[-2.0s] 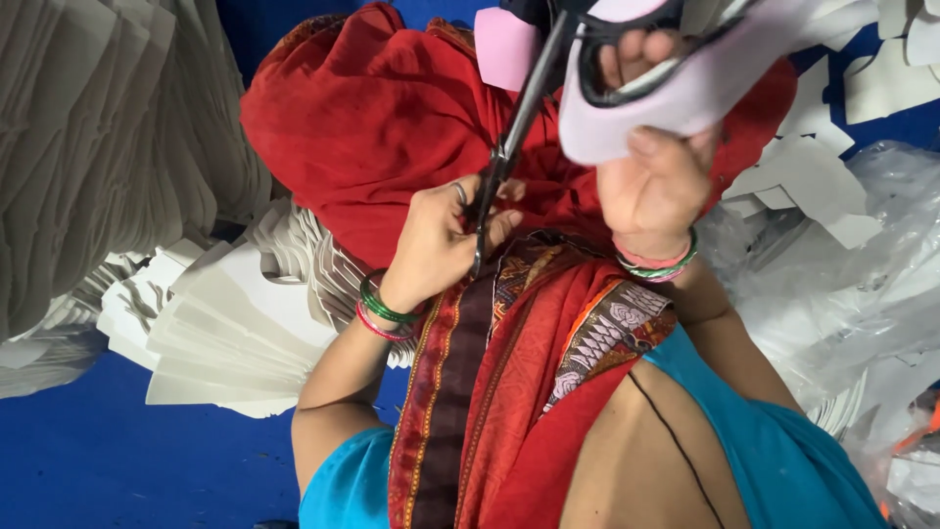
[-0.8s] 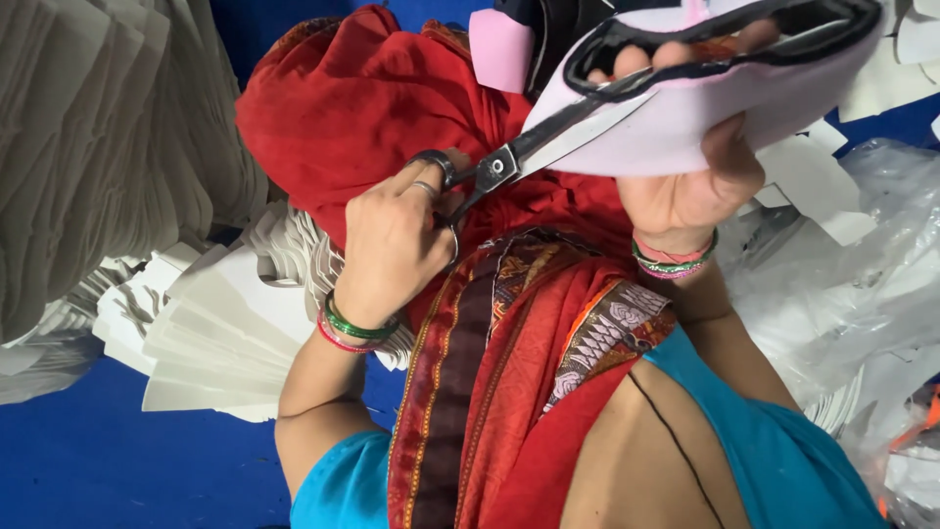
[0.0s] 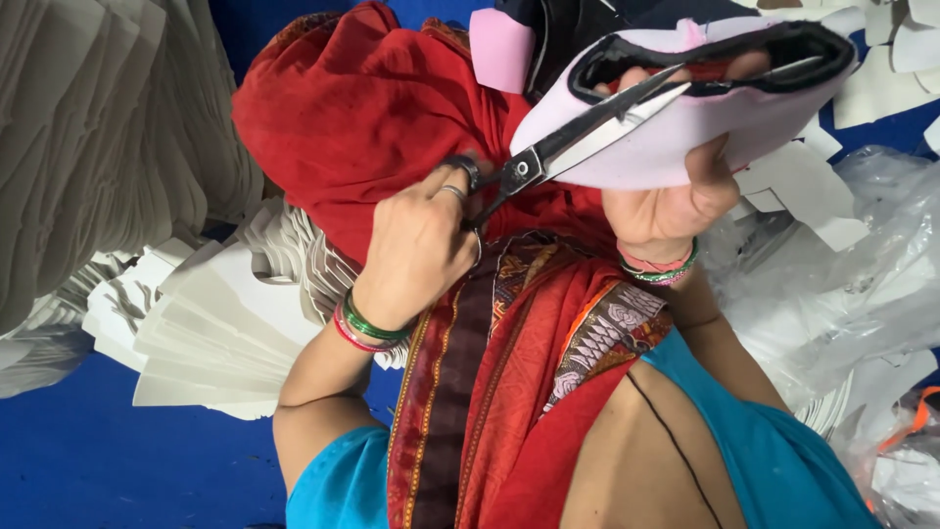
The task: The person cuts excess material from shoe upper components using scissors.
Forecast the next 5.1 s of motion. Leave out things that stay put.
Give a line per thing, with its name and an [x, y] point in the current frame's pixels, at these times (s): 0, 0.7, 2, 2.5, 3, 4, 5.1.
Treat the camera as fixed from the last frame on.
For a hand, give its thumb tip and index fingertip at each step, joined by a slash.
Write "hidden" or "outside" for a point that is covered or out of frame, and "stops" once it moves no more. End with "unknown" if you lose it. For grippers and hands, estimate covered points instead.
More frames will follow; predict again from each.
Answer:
black-handled metal scissors: [521, 169] [510, 186] [487, 180] [444, 87] outside [539, 169] [540, 142]
pink and navy shoe upper: [683, 100] [710, 107] [723, 89] [628, 64] [591, 64] [865, 47] [803, 36]
left hand: [466, 234]/[464, 181] [443, 244]/[449, 208] [417, 236]/[428, 218] [500, 170]/[504, 135] [474, 23]/outside [500, 215]/[476, 212] [472, 212]/[476, 167]
right hand: [698, 154]/[742, 74] [715, 167]/[735, 46] [683, 161]/[683, 57] [676, 157]/[644, 157] [663, 138]/[645, 42] [711, 117]/[758, 29] [712, 104]/[708, 16]

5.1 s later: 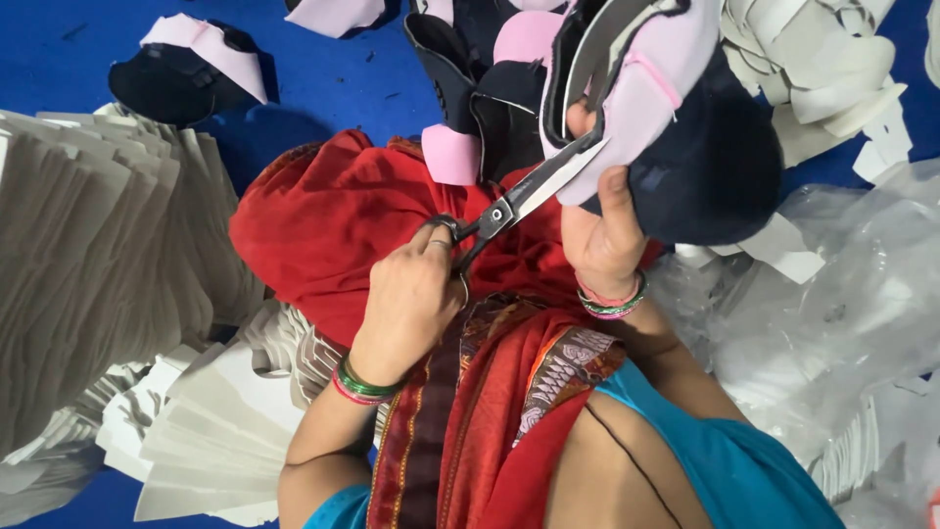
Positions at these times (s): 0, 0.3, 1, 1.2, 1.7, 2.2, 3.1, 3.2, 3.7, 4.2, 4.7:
black-handled metal scissors: [496, 216] [513, 220] [413, 185] [404, 195] [423, 175] [396, 150] [393, 138] [385, 117] [407, 146] [477, 195] [539, 189]
pink and navy shoe upper: [668, 118] [669, 134] [596, 69] outside outside stops
pink and navy shoe upper: [448, 110] [448, 110] [448, 110] [448, 110] [448, 110] [448, 110] [448, 110] [448, 110] [510, 138] [602, 160] [618, 138]
pink and navy shoe upper: [517, 81] [517, 81] [517, 81] [517, 81] [517, 81] [517, 81] [599, 106] [611, 98] [787, 44] [851, 14] [851, 14]
left hand: [450, 277]/[448, 241] [480, 283]/[468, 266] [445, 221]/[422, 216] [425, 215]/[401, 209] [396, 228]/[386, 185] [418, 201]/[398, 182] [433, 177]/[421, 169] [436, 169]/[423, 160] [482, 228]/[459, 188] [503, 216]/[490, 193] [577, 233]/[552, 200]
right hand: [615, 172]/[600, 113] [614, 180]/[602, 125] [558, 107]/[586, 63] [448, 53]/[454, 6] [632, 102]/[680, 64] [659, 170]/[670, 144] [497, 197]/[501, 165] [504, 195]/[511, 157] [612, 138]/[622, 98] [655, 192]/[638, 178] [653, 186]/[621, 141]

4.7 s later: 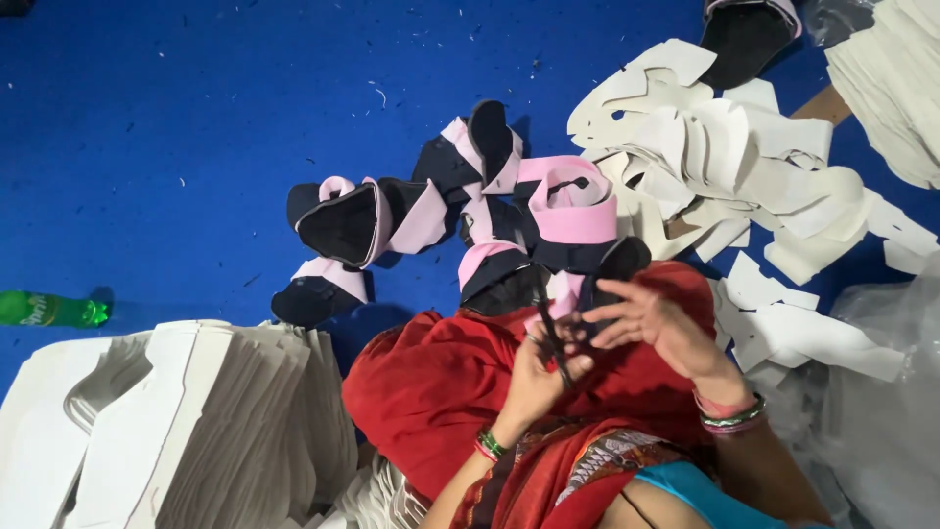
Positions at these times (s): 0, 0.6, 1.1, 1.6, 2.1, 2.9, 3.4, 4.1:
black-handled metal scissors: [548, 329] [512, 320] [527, 331] [528, 320] [582, 301] [608, 310] [547, 314] [481, 283]
pink and navy shoe upper: [595, 282] [589, 273] [606, 241] [636, 225] [692, 199] [700, 234] [648, 188] [655, 219]
pink and navy shoe upper: [570, 228] [570, 228] [570, 228] [570, 228] [544, 204] [563, 216] [559, 223] [559, 223]
left hand: [586, 359]/[562, 337] [543, 359]/[522, 343] [547, 371]/[535, 361] [550, 392]/[561, 362] [576, 367]/[602, 350] [623, 387]/[635, 367] [568, 342]/[560, 323] [531, 284]/[487, 229]
right hand: [631, 312]/[602, 284] [554, 330]/[573, 278] [611, 253]/[617, 239] [712, 185]/[700, 186] [726, 206]/[712, 198] [717, 214]/[696, 198] [716, 218]/[700, 205] [729, 245]/[716, 215]

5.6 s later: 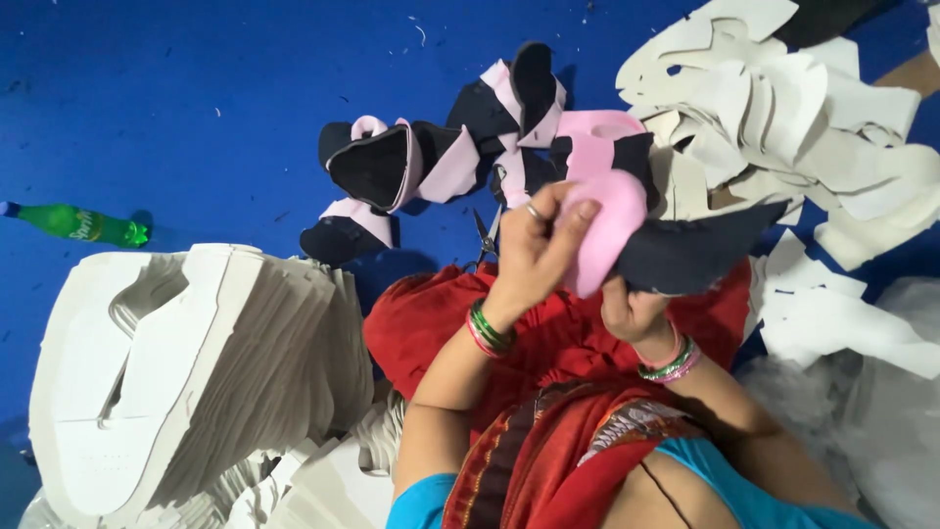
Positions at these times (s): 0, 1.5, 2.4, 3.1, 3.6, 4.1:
black-handled metal scissors: [486, 244] [482, 235] [484, 232] [493, 220] [602, 270] [609, 259]
pink and navy shoe upper: [654, 238] [730, 174] [686, 168] [826, 160] [637, 197] [571, 213]
left hand: [589, 214]/[590, 191] [511, 259]/[496, 246] [505, 257]/[489, 245] [501, 249]/[507, 242] [602, 331]/[599, 286] [599, 333]/[586, 292]
right hand: [608, 267]/[615, 237] [783, 213]/[769, 159] [702, 209]/[696, 170] [780, 206]/[781, 166] [657, 240]/[639, 224] [591, 247]/[568, 231]

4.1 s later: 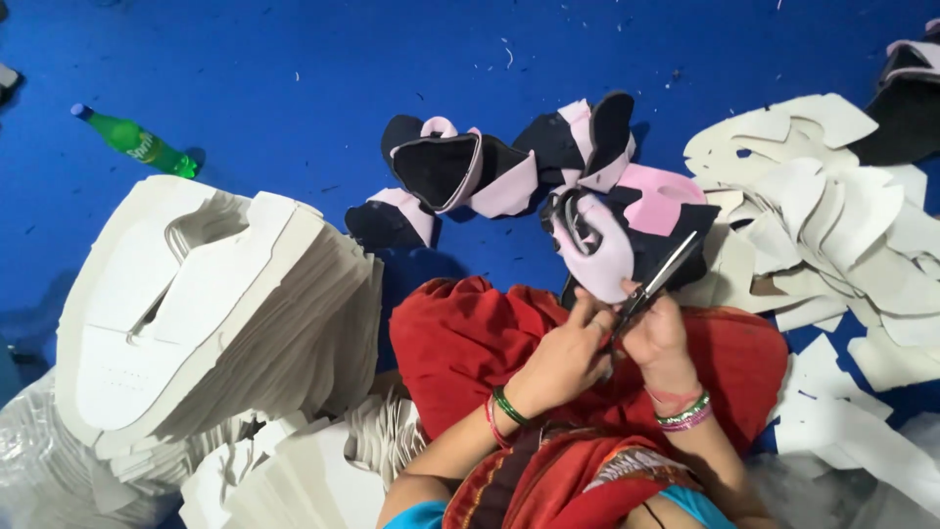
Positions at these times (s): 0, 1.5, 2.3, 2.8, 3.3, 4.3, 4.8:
black-handled metal scissors: [640, 298] [597, 303] [612, 301] [602, 301] [612, 307] [600, 306] [599, 304]
pink and navy shoe upper: [617, 247] [798, 256] [793, 259] [788, 257] [774, 254] [749, 240] [755, 246]
left hand: [616, 359]/[616, 318] [599, 328]/[575, 314] [589, 331]/[571, 302] [564, 338]/[553, 309] [561, 330]/[555, 316] [548, 333]/[544, 310] [545, 328]/[535, 316]
right hand: [626, 282]/[608, 263] [719, 295]/[752, 251] [708, 291]/[718, 277] [727, 287]/[757, 262] [719, 287]/[723, 256] [720, 275]/[722, 253] [711, 281]/[716, 258]

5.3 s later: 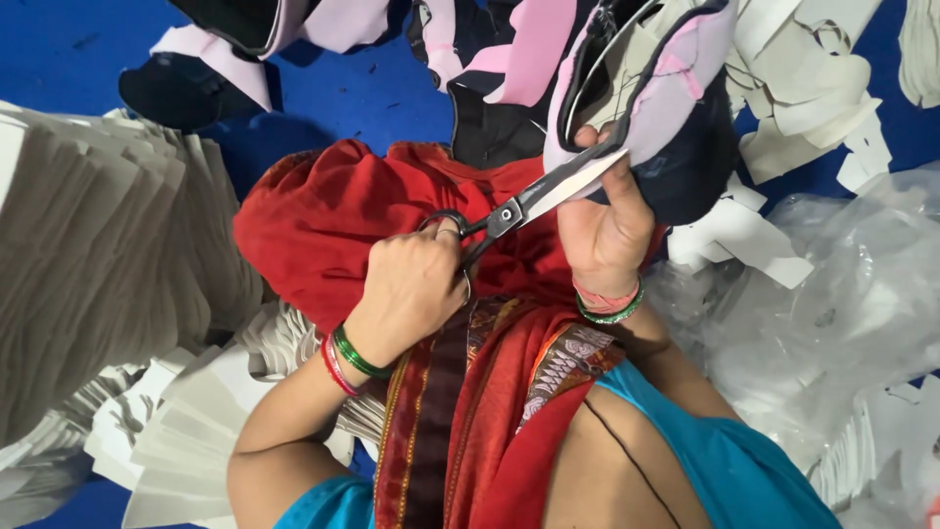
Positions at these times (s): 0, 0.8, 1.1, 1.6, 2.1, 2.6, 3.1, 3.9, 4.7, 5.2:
black-handled metal scissors: [505, 216] [503, 220] [518, 215] [516, 221] [524, 218] [489, 206] [392, 104] [378, 176] [379, 260] [392, 268]
pink and navy shoe upper: [651, 106] [664, 107] [663, 102] [663, 108] [649, 130] [661, 143] [560, 131] [491, 186] [509, 203] [522, 206]
left hand: [461, 262]/[444, 248] [464, 270]/[444, 254] [484, 267]/[465, 266] [503, 276]/[472, 265] [508, 275]/[485, 274] [486, 252]/[486, 244] [472, 161]/[474, 134] [439, 210]/[435, 188] [332, 269]/[310, 231] [285, 262]/[289, 241]
right hand: [614, 163]/[610, 133] [616, 167]/[614, 118] [615, 165]/[607, 130] [605, 167]/[588, 125] [580, 185]/[547, 159] [575, 181]/[550, 150] [532, 246]/[522, 190] [485, 223]/[501, 204] [518, 239]/[517, 217] [553, 259]/[536, 243]

